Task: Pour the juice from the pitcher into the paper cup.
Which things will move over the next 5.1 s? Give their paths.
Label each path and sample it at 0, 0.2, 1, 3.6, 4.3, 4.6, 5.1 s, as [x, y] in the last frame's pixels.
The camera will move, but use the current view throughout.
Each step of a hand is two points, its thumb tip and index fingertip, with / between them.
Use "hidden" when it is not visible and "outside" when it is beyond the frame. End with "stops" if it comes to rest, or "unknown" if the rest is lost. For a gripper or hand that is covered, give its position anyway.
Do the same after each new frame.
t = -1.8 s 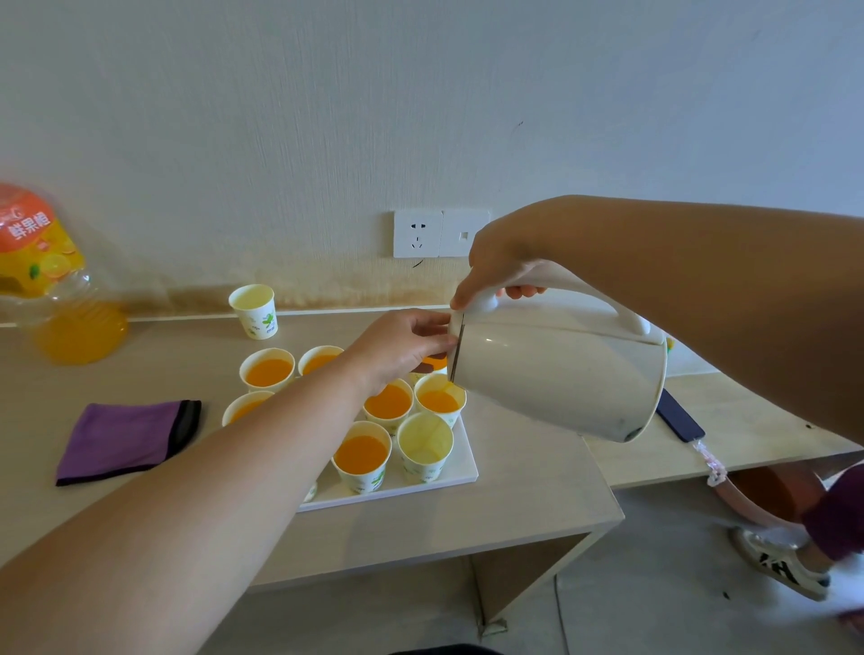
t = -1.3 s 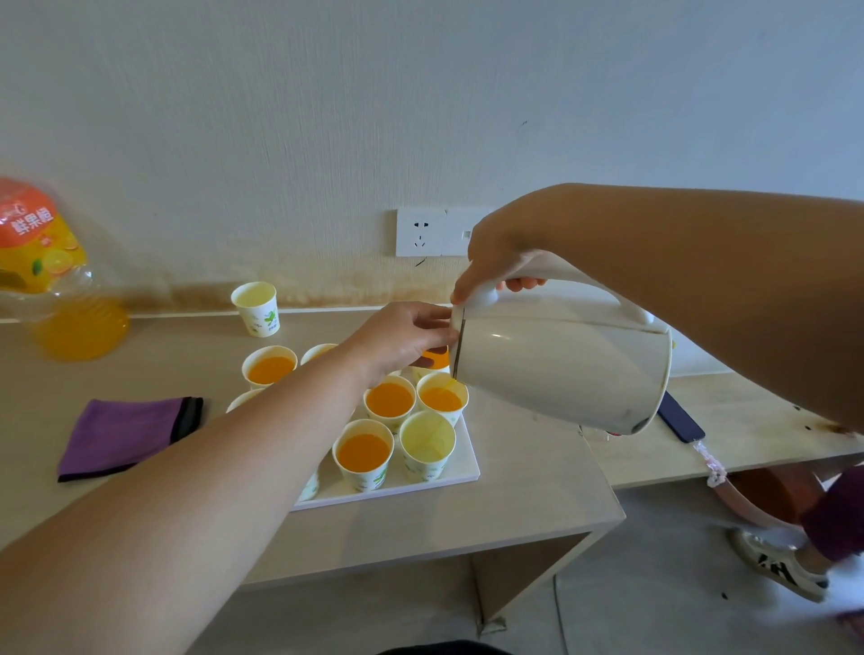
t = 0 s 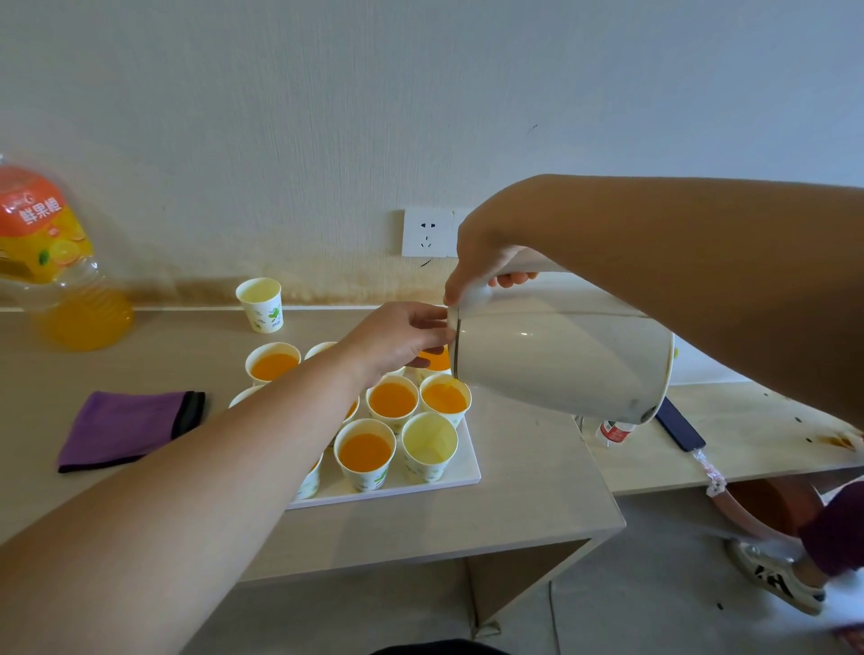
white electric kettle: [563, 351] [563, 349] [553, 358] [528, 407] [524, 411] [522, 417] [491, 350]
left hand: [460, 329]/[461, 314] [460, 328]/[458, 314] [457, 332]/[462, 314] [411, 399]/[424, 376] [409, 399]/[421, 379] [413, 392]/[421, 371] [418, 227]/[415, 242]
right hand: [448, 302]/[473, 292] [448, 304]/[472, 293] [450, 300]/[497, 293] unknown

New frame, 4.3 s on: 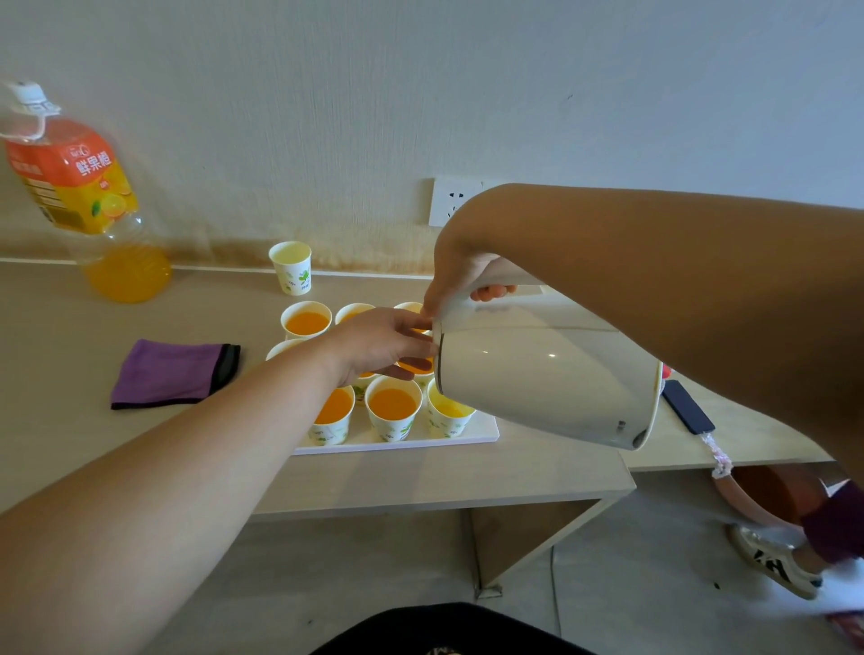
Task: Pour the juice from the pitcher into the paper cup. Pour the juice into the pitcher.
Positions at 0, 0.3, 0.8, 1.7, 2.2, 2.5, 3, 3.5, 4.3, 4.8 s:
white electric kettle: [548, 366] [544, 372] [511, 313] [268, 254] [136, 257] [128, 256] [224, 285] [226, 287] [222, 290] [234, 302]
large orange juice bottle: [97, 209] [97, 209] [97, 209] [97, 209] [97, 209] [97, 209] [97, 209] [97, 209] [97, 209] outside
left hand: [440, 351]/[451, 334] [444, 344]/[452, 327] [462, 182]/[458, 197] [277, 112]/[276, 145] [44, 186]/[28, 194] outside/[4, 214] [108, 255]/[125, 224] [147, 236]/[142, 206] [143, 231]/[131, 194] [93, 152]/[51, 139]

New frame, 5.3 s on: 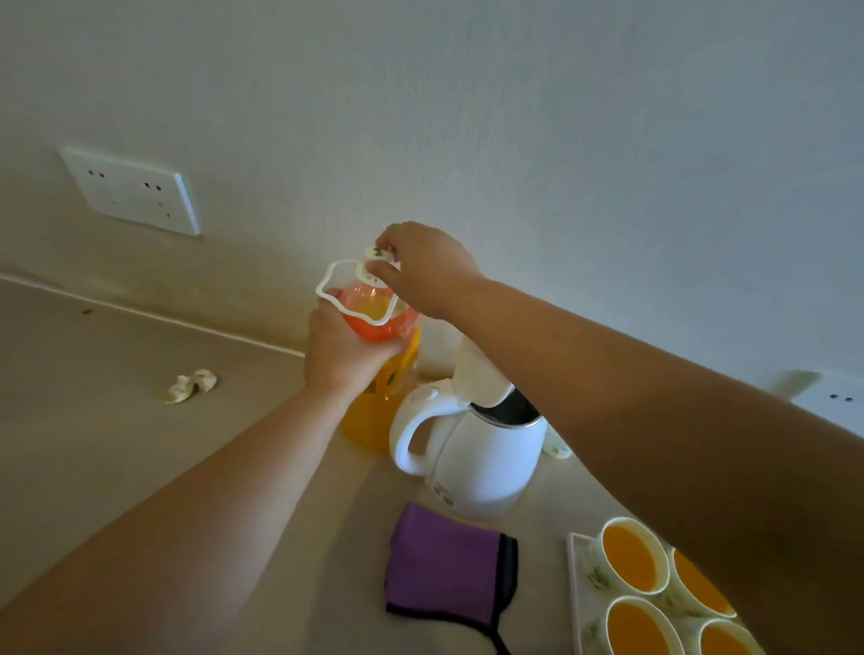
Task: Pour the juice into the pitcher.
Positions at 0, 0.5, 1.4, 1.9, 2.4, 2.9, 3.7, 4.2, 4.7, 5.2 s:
large orange juice bottle: [381, 358] [333, 499] outside outside outside outside outside outside outside outside
white bottle cap: [379, 255] [329, 353] [368, 523] [388, 529] [409, 534] [404, 544] [414, 540] [409, 558] [454, 545] outside
left hand: [422, 330]/[369, 295] [367, 471]/[311, 402] outside/[361, 558] outside/[375, 554] outside/[377, 550] outside/[377, 549] outside/[369, 551] outside/[370, 543] outside/[367, 545] outside/[348, 578]
right hand: [369, 254]/[378, 235] [271, 359]/[361, 366] [303, 555]/[385, 517] [324, 602]/[414, 540] [351, 551]/[431, 529] [376, 573]/[377, 510] [383, 573]/[398, 493] [316, 629]/[390, 468] [432, 576]/[413, 490] outside/[484, 632]

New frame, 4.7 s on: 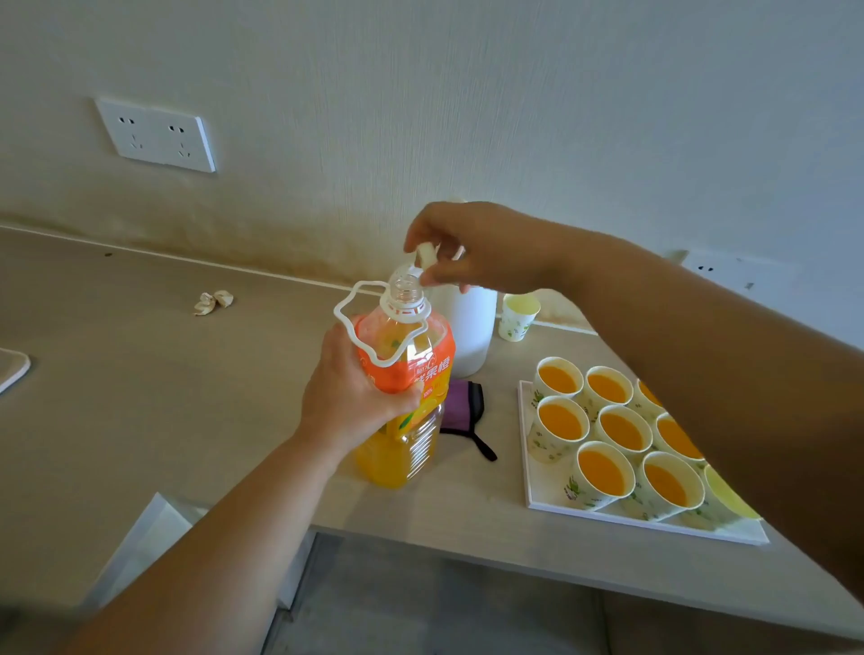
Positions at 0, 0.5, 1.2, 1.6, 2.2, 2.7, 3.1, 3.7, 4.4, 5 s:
large orange juice bottle: [401, 389] [401, 380] [398, 387] [423, 388] [474, 322] [610, 270] [618, 272] [593, 263] [582, 259] [582, 258]
white bottle cap: [425, 255] [466, 436] hidden hidden [459, 470] stops
left hand: [424, 392]/[377, 322] [430, 417]/[366, 340] [435, 421]/[363, 361] [384, 415]/[376, 372] [467, 264]/[441, 184] [557, 211]/[546, 194] [551, 265]/[545, 250] [530, 268]/[520, 246] [518, 271]/[515, 254] [517, 269]/[519, 262]
right hand: [415, 277]/[403, 246] [456, 450]/[457, 425] [357, 481]/[427, 398] [366, 435]/[466, 390] [460, 373]/[511, 297] [601, 310]/[613, 223] [622, 307]/[612, 229] [603, 290]/[589, 219] [595, 283]/[577, 216] [595, 281]/[576, 215]

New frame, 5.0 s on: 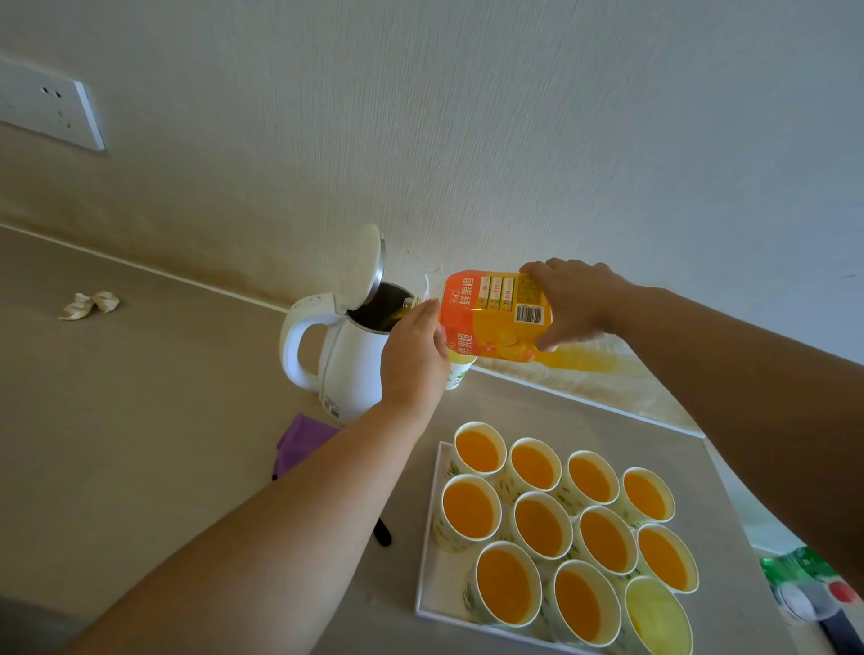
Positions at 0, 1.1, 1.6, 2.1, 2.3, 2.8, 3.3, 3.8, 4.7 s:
large orange juice bottle: [516, 317] [513, 320] [511, 321] [512, 319] [510, 317] [507, 316] [506, 316] [506, 316] [531, 330]
left hand: [437, 322]/[442, 313] [431, 326]/[437, 308] [428, 329]/[436, 311] [429, 328]/[438, 312] [430, 329]/[437, 312] [430, 327]/[435, 309] [428, 327]/[436, 315] [425, 329]/[436, 314] [440, 286]/[427, 249]

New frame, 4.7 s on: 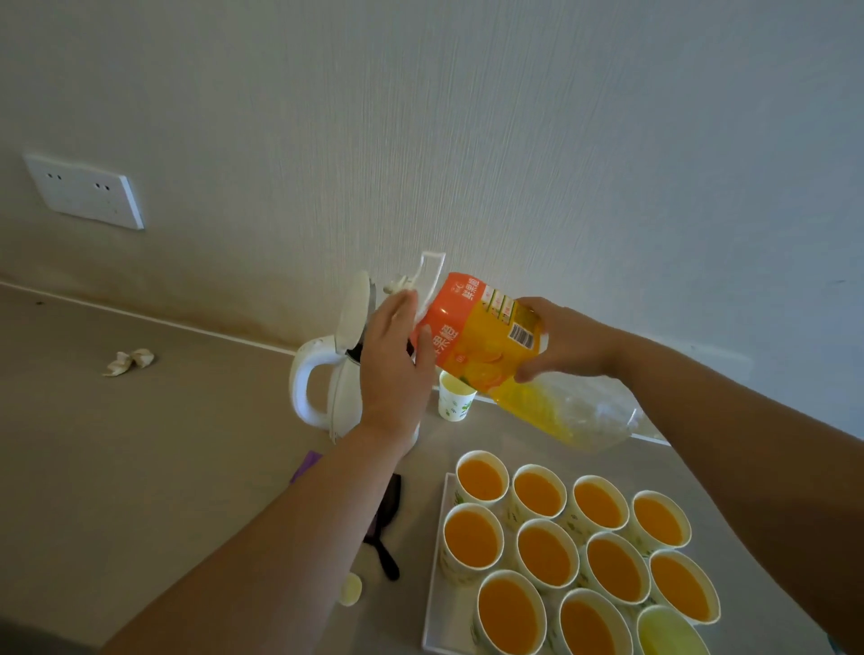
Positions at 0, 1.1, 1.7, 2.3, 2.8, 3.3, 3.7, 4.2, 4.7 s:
large orange juice bottle: [510, 355] [219, 580] [225, 536] [315, 509] [321, 507] [309, 513] [309, 509] [306, 507] [303, 498]
white bottle cap: [350, 589] [350, 589] [358, 463] [360, 371] [348, 362] [321, 383] [326, 379] [312, 376] [317, 365]
left hand: [420, 321]/[406, 289] [265, 536]/[268, 471] [263, 520]/[245, 427] [338, 519]/[314, 417] [345, 510]/[331, 409] [328, 518]/[311, 420] [332, 518]/[326, 412] [322, 513]/[322, 408] [317, 503]/[320, 398]
right hand: [510, 378]/[507, 305] [357, 602]/[363, 526] [351, 478]/[351, 446] [359, 396]/[354, 346] [337, 391]/[332, 357] [333, 391]/[294, 373] [329, 398]/[307, 368] [303, 383]/[295, 367] [326, 361]/[312, 337]

